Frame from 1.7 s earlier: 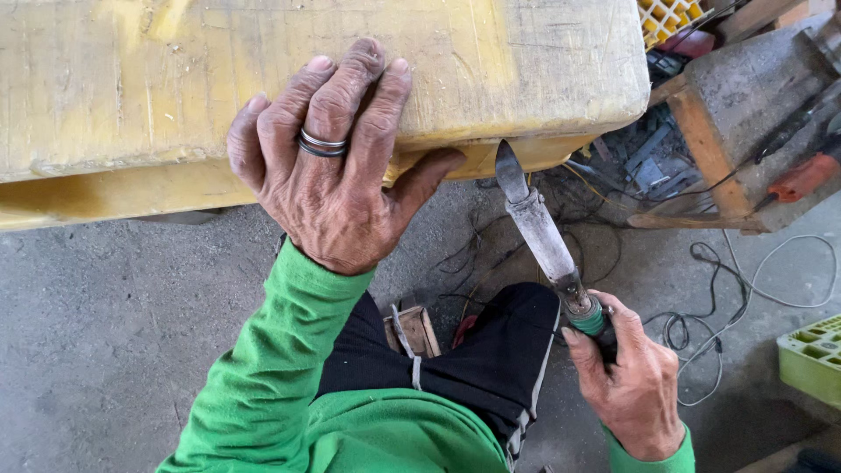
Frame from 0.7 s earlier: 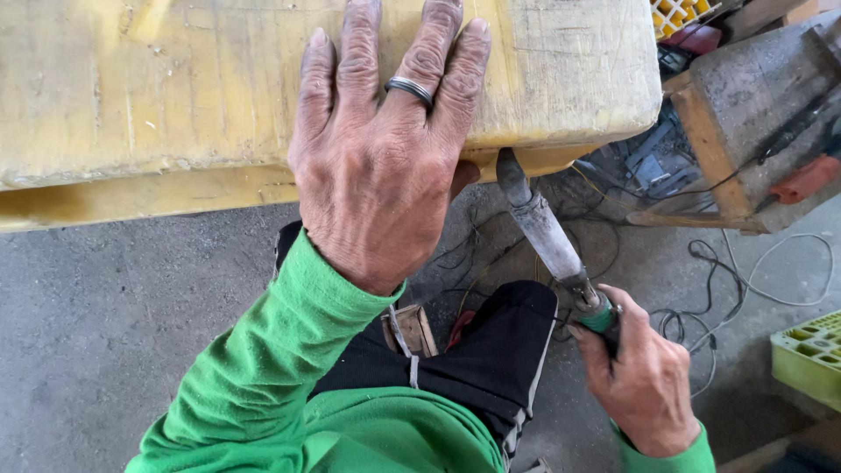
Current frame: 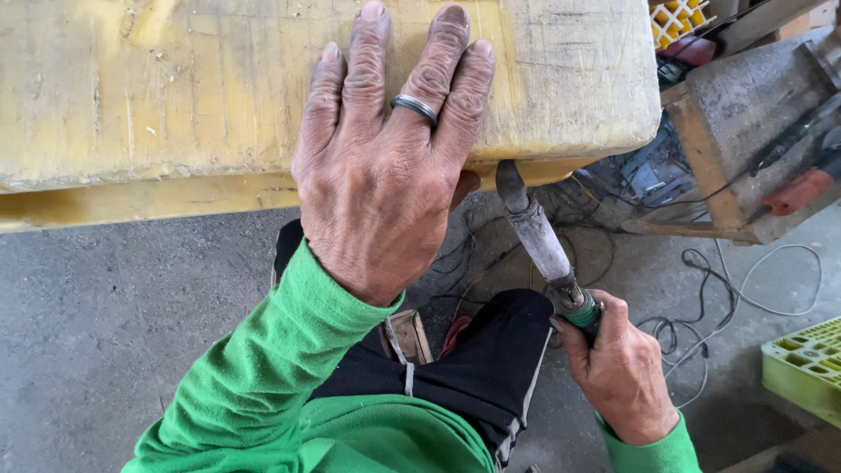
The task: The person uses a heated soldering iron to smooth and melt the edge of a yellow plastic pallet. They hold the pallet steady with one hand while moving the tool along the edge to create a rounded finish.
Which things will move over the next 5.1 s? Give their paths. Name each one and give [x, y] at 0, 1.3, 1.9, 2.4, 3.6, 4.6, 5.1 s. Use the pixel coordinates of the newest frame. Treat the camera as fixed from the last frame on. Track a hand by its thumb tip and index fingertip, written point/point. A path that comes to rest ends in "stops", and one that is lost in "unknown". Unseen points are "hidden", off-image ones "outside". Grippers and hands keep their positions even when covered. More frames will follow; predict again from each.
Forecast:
soldering iron with green and black handle: [553, 265] [571, 271] [566, 272] [567, 274] [571, 272] stops
left hand: [449, 133]/[475, 47] [486, 179]/[483, 90] [464, 149]/[474, 90] [449, 136]/[470, 88] [470, 158]/[481, 95] [454, 147]/[472, 94] [455, 145]/[474, 92]
right hand: [560, 318]/[595, 294] [585, 330]/[617, 298] [578, 338]/[620, 311] [578, 341]/[621, 315] [579, 329]/[612, 303] [582, 334]/[621, 310] [582, 331]/[621, 309]

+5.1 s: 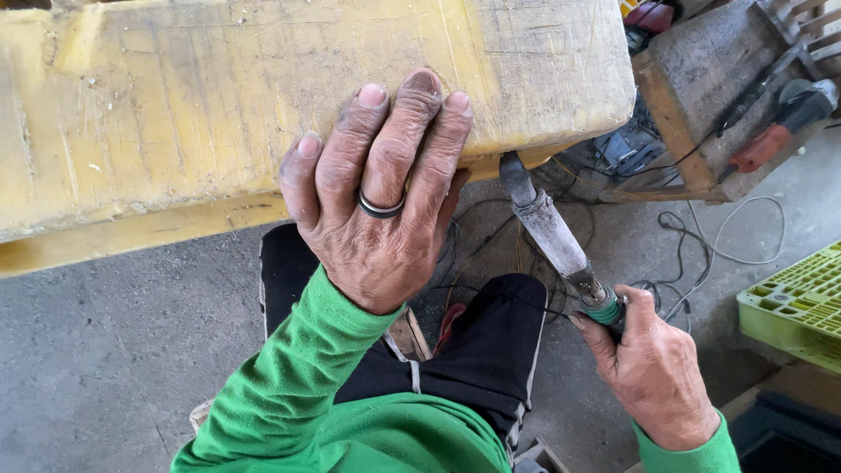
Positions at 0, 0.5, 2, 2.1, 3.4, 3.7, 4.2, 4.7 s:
soldering iron with green and black handle: [566, 258] [549, 269] [499, 291] [495, 285] [504, 294] stops
left hand: [442, 151]/[458, 96] [488, 173]/[465, 111] [510, 190]/[509, 128] [535, 104]/[487, 51] [542, 80]/outside [541, 76]/outside [542, 74]/outside [550, 83]/[508, 6]
right hand: [583, 319]/[620, 293] [567, 329]/[600, 298] [491, 363]/[461, 350] [485, 358]/[456, 344] [496, 363]/[468, 358] [496, 363]/[468, 358] [492, 367]/[463, 354] [482, 359]/[458, 343]

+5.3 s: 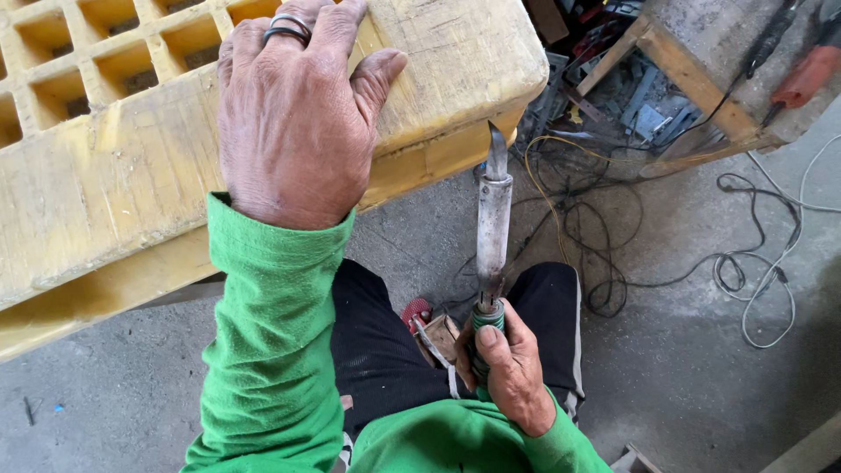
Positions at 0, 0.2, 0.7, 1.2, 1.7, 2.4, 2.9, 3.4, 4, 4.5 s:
soldering iron with green and black handle: [490, 261] [487, 259] [474, 254] [477, 248] [485, 257] [472, 255] [467, 243] [465, 243] [477, 267] [472, 259]
left hand: [399, 54]/outside [397, 55]/outside [398, 51]/outside [392, 54]/outside [402, 52]/outside [393, 55]/outside [390, 50]/outside [392, 51]/outside [434, 160]/[383, 73] [420, 159]/[369, 99]
right hand: [486, 328]/[472, 330] [484, 326]/[469, 331] [466, 319]/[447, 316] [463, 313]/[451, 310] [473, 324]/[461, 322] [463, 330]/[445, 323] [449, 315]/[437, 306] [445, 309]/[439, 304] [468, 335]/[458, 333] [462, 332]/[446, 330]

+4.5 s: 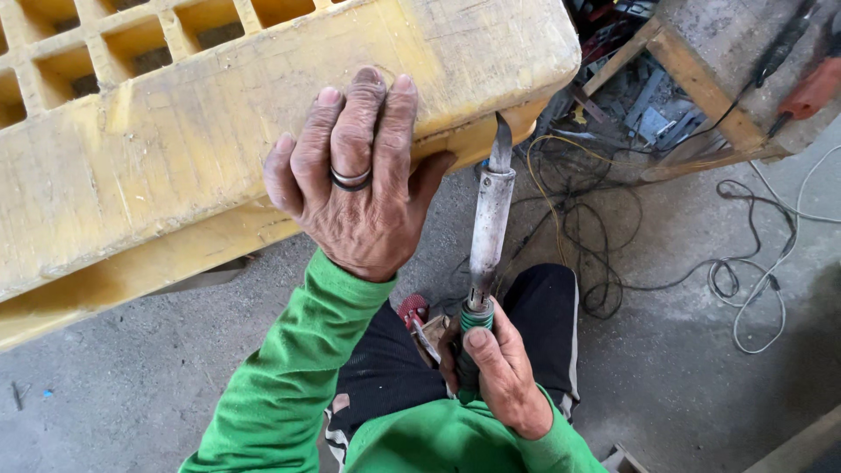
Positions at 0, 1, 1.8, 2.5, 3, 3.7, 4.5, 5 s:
left hand: [445, 153]/[399, 88] [433, 155]/[403, 90] [440, 151]/[400, 90] [429, 152]/[400, 95] [429, 150]/[403, 93] [434, 152]/[405, 93] [436, 153]/[409, 94] [424, 154]/[403, 106]
right hand: [475, 329]/[456, 327] [450, 316]/[433, 305] [475, 330]/[459, 329] [463, 326]/[442, 314] [453, 323]/[437, 307] [456, 312]/[450, 308] [476, 329]/[462, 328] [474, 324]/[466, 317]

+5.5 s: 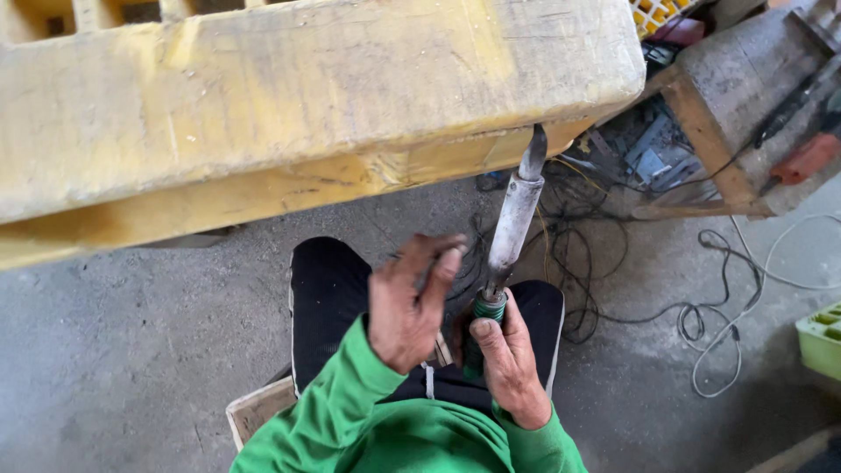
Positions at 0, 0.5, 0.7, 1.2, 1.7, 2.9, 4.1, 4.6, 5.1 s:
soldering iron with green and black handle: [503, 256] [541, 297] [549, 307] [563, 281] [624, 248] [654, 248] [542, 263] [532, 243] [545, 235]
left hand: [451, 256]/[457, 242] [541, 371]/[565, 326] [569, 395]/[606, 348] [597, 361]/[620, 321] [682, 324]/[692, 297] [713, 334]/[726, 316] [572, 327]/[583, 299] [559, 298]/[570, 263] [563, 294]/[572, 256]
right hand: [480, 316]/[470, 300] [535, 384]/[525, 344] [583, 391]/[544, 368] [629, 355]/[573, 358] [694, 350]/[721, 288] [719, 346]/[738, 267] [563, 343]/[581, 291] [554, 297]/[571, 259] [558, 286]/[579, 255]

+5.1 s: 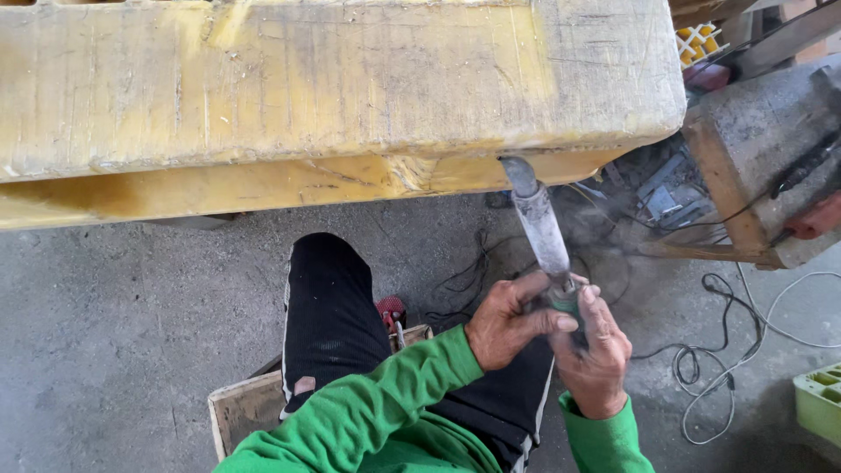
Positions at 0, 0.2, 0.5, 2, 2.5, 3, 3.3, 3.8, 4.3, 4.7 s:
soldering iron with green and black handle: [553, 261] [524, 267] [519, 264] [609, 271] [583, 289] [607, 292] [609, 297] [612, 300] [621, 291] [609, 288]
left hand: [567, 323]/[578, 286] [544, 323]/[553, 292] [534, 322]/[542, 292] unknown
right hand: [560, 314]/[585, 285] [533, 319]/[557, 287] [523, 319]/[549, 281] [630, 363]/[665, 288] [606, 376]/[641, 306] [635, 391]/[665, 315] [639, 399]/[671, 321] [655, 401]/[678, 329] [670, 395]/[689, 318] [661, 388]/[676, 310]

